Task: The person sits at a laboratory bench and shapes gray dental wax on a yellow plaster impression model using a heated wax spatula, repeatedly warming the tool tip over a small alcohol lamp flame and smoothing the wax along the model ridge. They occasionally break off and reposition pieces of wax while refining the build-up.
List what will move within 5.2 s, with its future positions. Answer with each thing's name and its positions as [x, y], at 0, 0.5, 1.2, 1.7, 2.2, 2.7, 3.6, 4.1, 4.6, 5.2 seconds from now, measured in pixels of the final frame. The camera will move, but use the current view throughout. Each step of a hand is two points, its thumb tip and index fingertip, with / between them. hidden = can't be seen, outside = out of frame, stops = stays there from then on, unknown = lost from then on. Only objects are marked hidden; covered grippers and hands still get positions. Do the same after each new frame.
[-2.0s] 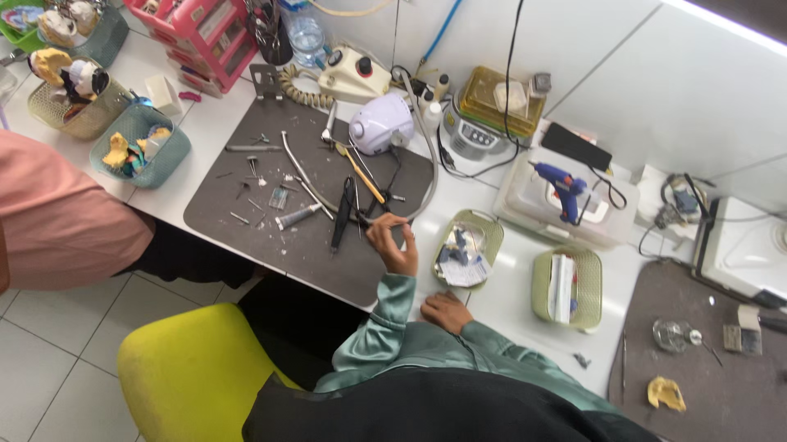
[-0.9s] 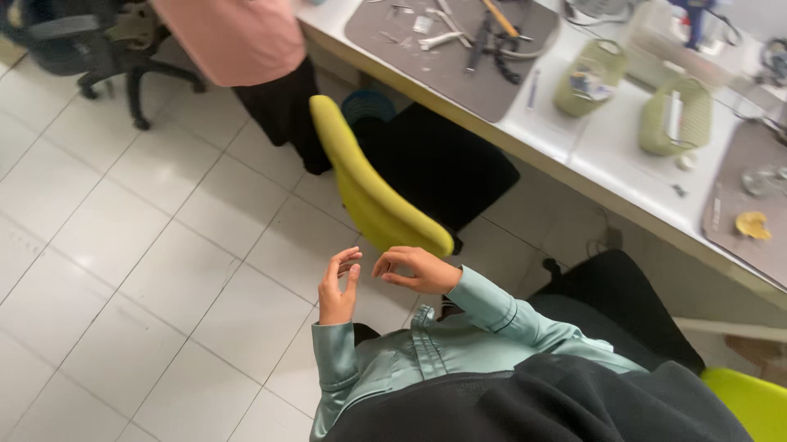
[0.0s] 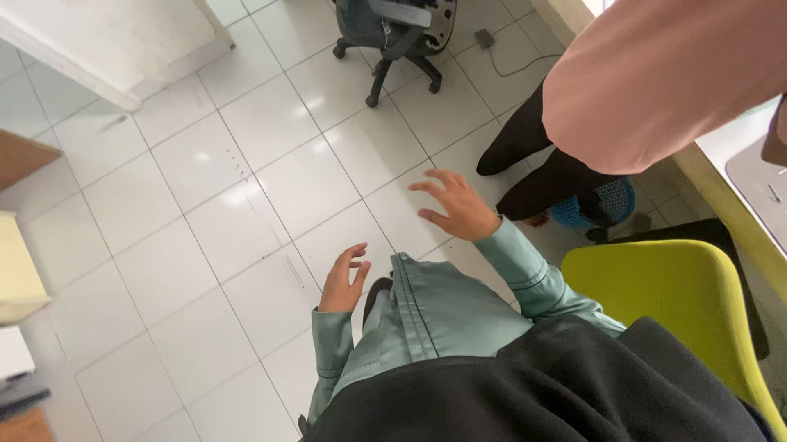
left hand: [373, 256]/[367, 238] [429, 185]/[447, 177] [619, 426]/[625, 418] [775, 355]/[786, 335] outside outside outside outside outside outside
right hand: [418, 218]/[410, 190] [445, 225]/[462, 209] outside outside outside outside outside outside outside outside

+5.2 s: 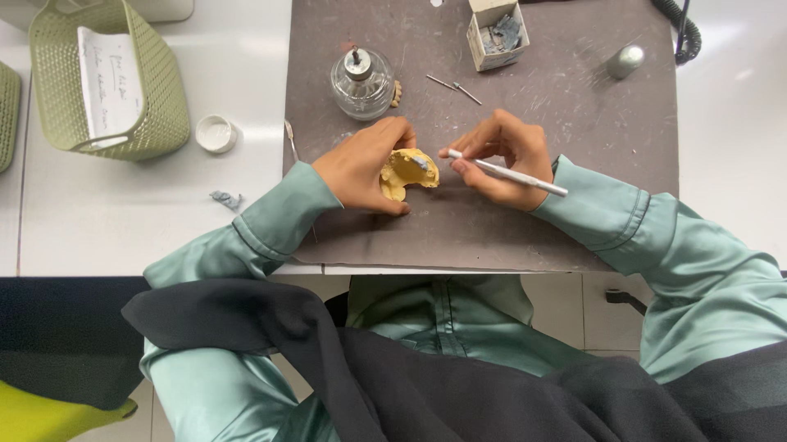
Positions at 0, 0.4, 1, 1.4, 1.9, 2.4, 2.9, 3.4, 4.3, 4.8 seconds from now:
yellow plaster dental model: [408, 172] [421, 155] [420, 152] [419, 144] [419, 142] [418, 143] [418, 144] [420, 146] [407, 125] [425, 158]
silver-handled scalpel knife: [504, 173] [508, 190] [502, 188] [501, 181] [504, 179] [505, 177] [503, 178] [505, 178] [551, 132] [456, 93]
left hand: [405, 206]/[408, 148] [437, 188]/[431, 141] [423, 169]/[436, 138] [423, 164]/[434, 132] [423, 162]/[434, 130] [429, 166]/[434, 131] [422, 165]/[434, 133] [428, 169]/[434, 134] [430, 151]/[424, 107] [448, 191]/[454, 151]
right hand: [459, 162]/[471, 150] [465, 178]/[482, 171] [465, 186]/[477, 176] [462, 176]/[475, 173] [463, 178]/[478, 172] [464, 179]/[479, 169] [464, 182]/[476, 173] [465, 183]/[477, 171] [511, 100]/[492, 98] [488, 106]/[478, 85]

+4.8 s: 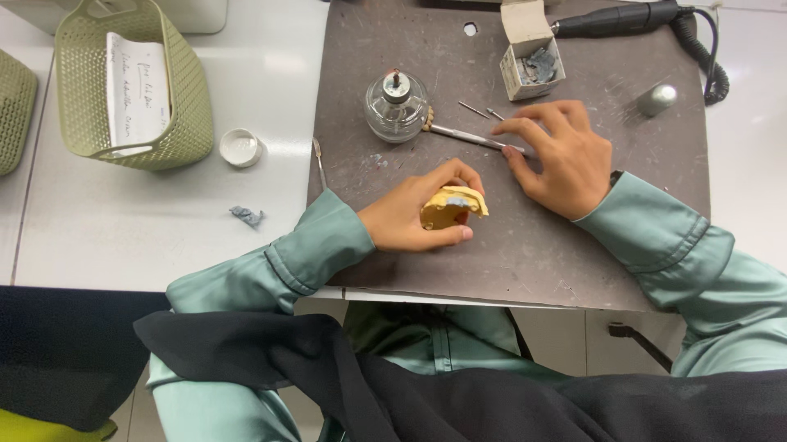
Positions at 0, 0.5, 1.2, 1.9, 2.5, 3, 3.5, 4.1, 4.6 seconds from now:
yellow plaster dental model: [451, 206] [446, 270] [450, 282] [451, 285] [422, 229] [422, 189] [423, 195] [422, 194] [411, 212]
silver-handled scalpel knife: [486, 142] [455, 133] stops
thin double-ended metal wax spatula: [320, 165] [320, 165] [293, 155] [305, 191] [527, 157] [505, 140] [465, 116] stops
crumpled piece of gray wax: [247, 216] [247, 216] [247, 216] [278, 180] [412, 148] stops
left hand: [468, 237]/[476, 196] [452, 312]/[473, 279] [445, 332]/[471, 293] [442, 336]/[471, 299] [428, 269]/[448, 234] [441, 221]/[447, 184] [442, 224]/[443, 190] [442, 221]/[443, 187] [422, 239]/[434, 207]
right hand: [511, 151]/[502, 131] [458, 174]/[434, 166] [307, 156]/[282, 146] [301, 195]/[295, 168] [489, 142]/[473, 127] [477, 120]/[463, 115] [462, 123]/[449, 113] stops

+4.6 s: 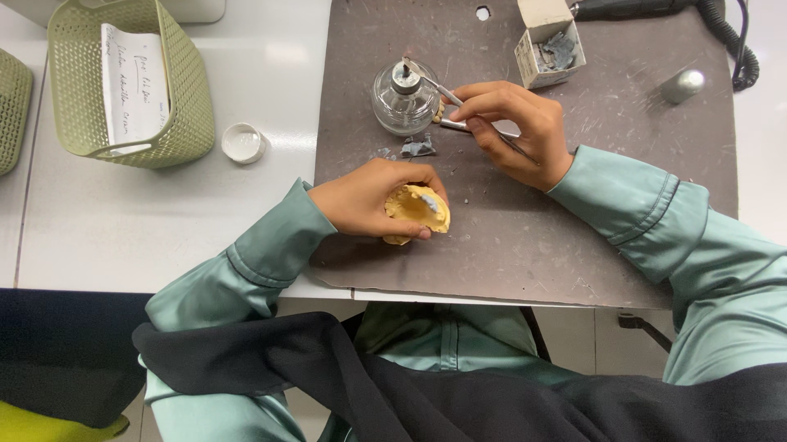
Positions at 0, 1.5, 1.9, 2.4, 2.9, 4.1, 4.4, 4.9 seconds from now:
thin double-ended metal wax spatula: [472, 110] [476, 114] [470, 110] [469, 110] [502, 164] [486, 181] [504, 178] [545, 168]
crumpled piece of gray wax: [418, 147] [419, 151] [411, 147] [400, 133] [414, 141] stops
left hand: [428, 239]/[440, 204] [404, 157]/[401, 141] [400, 147]/[391, 137] [393, 138]/[383, 120] [397, 156]/[399, 144] [410, 169]/[401, 159] [401, 158]/[393, 147] [398, 162]/[391, 154]
right hand: [470, 118]/[460, 108] [477, 115]/[463, 111] [472, 115]/[461, 106] [468, 115]/[459, 105] [499, 171]/[500, 157] [485, 191]/[486, 180] [502, 187]/[500, 172] [515, 171]/[518, 169]

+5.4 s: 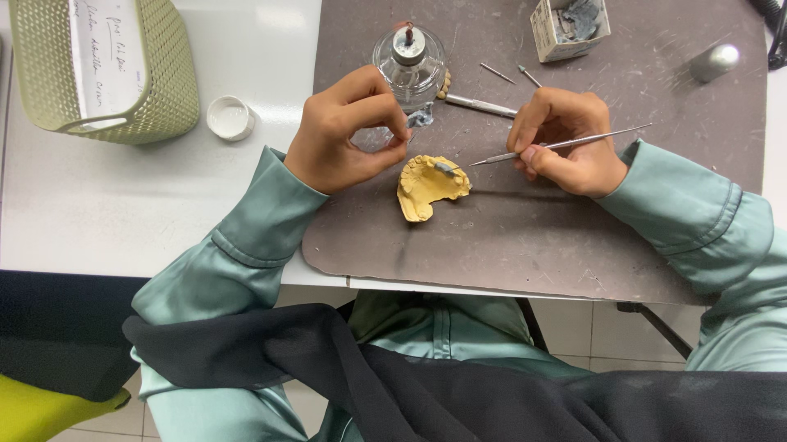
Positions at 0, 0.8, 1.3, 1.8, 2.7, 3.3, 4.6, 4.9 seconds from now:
thin double-ended metal wax spatula: [559, 145] [488, 75] [486, 77] [537, 110] [504, 139] [525, 97] stops
crumpled piece of gray wax: [419, 117] [423, 120] [426, 117] [417, 114] [411, 112] [406, 109] stops
left hand: [406, 137]/[396, 129] [407, 144]/[399, 132] [411, 139]/[403, 129] [408, 132]/[392, 124] [405, 128]/[391, 123] [398, 125]/[381, 119] stops
right hand: [525, 144]/[530, 145] [513, 90]/[480, 50] [503, 91]/[471, 51] [520, 109]/[539, 95] [492, 147]/[510, 138] [520, 93]/[509, 104] [518, 97]/[505, 112] [517, 98]/[504, 114]

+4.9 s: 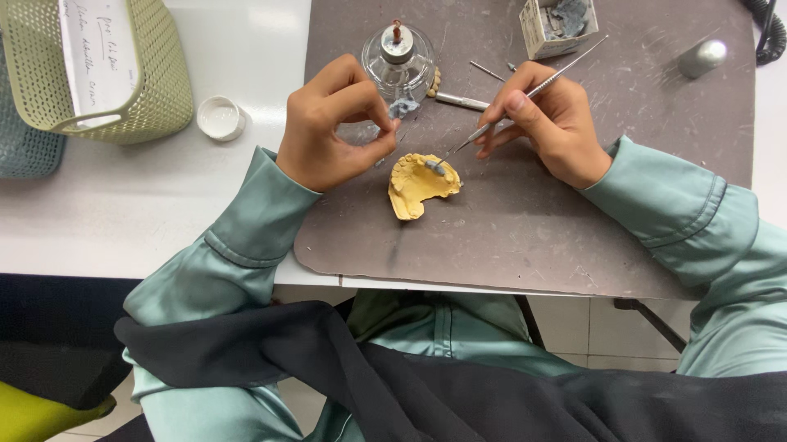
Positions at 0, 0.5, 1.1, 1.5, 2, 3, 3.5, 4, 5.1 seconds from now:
thin double-ended metal wax spatula: [523, 99] [532, 92] [545, 95] [555, 122] [536, 173] [537, 180] [534, 180] [533, 180] [560, 127]
left hand: [394, 124]/[378, 117] [393, 131]/[379, 122] [403, 235]/[415, 149] [418, 230]/[409, 152] [422, 225]/[405, 151] [424, 224]/[406, 151] [424, 224]/[408, 150] [425, 224]/[409, 151] [422, 208]/[415, 146]
right hand: [512, 98]/[500, 114] [514, 95]/[503, 106] [513, 103]/[534, 92] [509, 127]/[536, 115] [483, 170]/[506, 160] [484, 171]/[503, 170] [480, 175]/[501, 171] [479, 176]/[500, 172] [500, 138]/[522, 126]

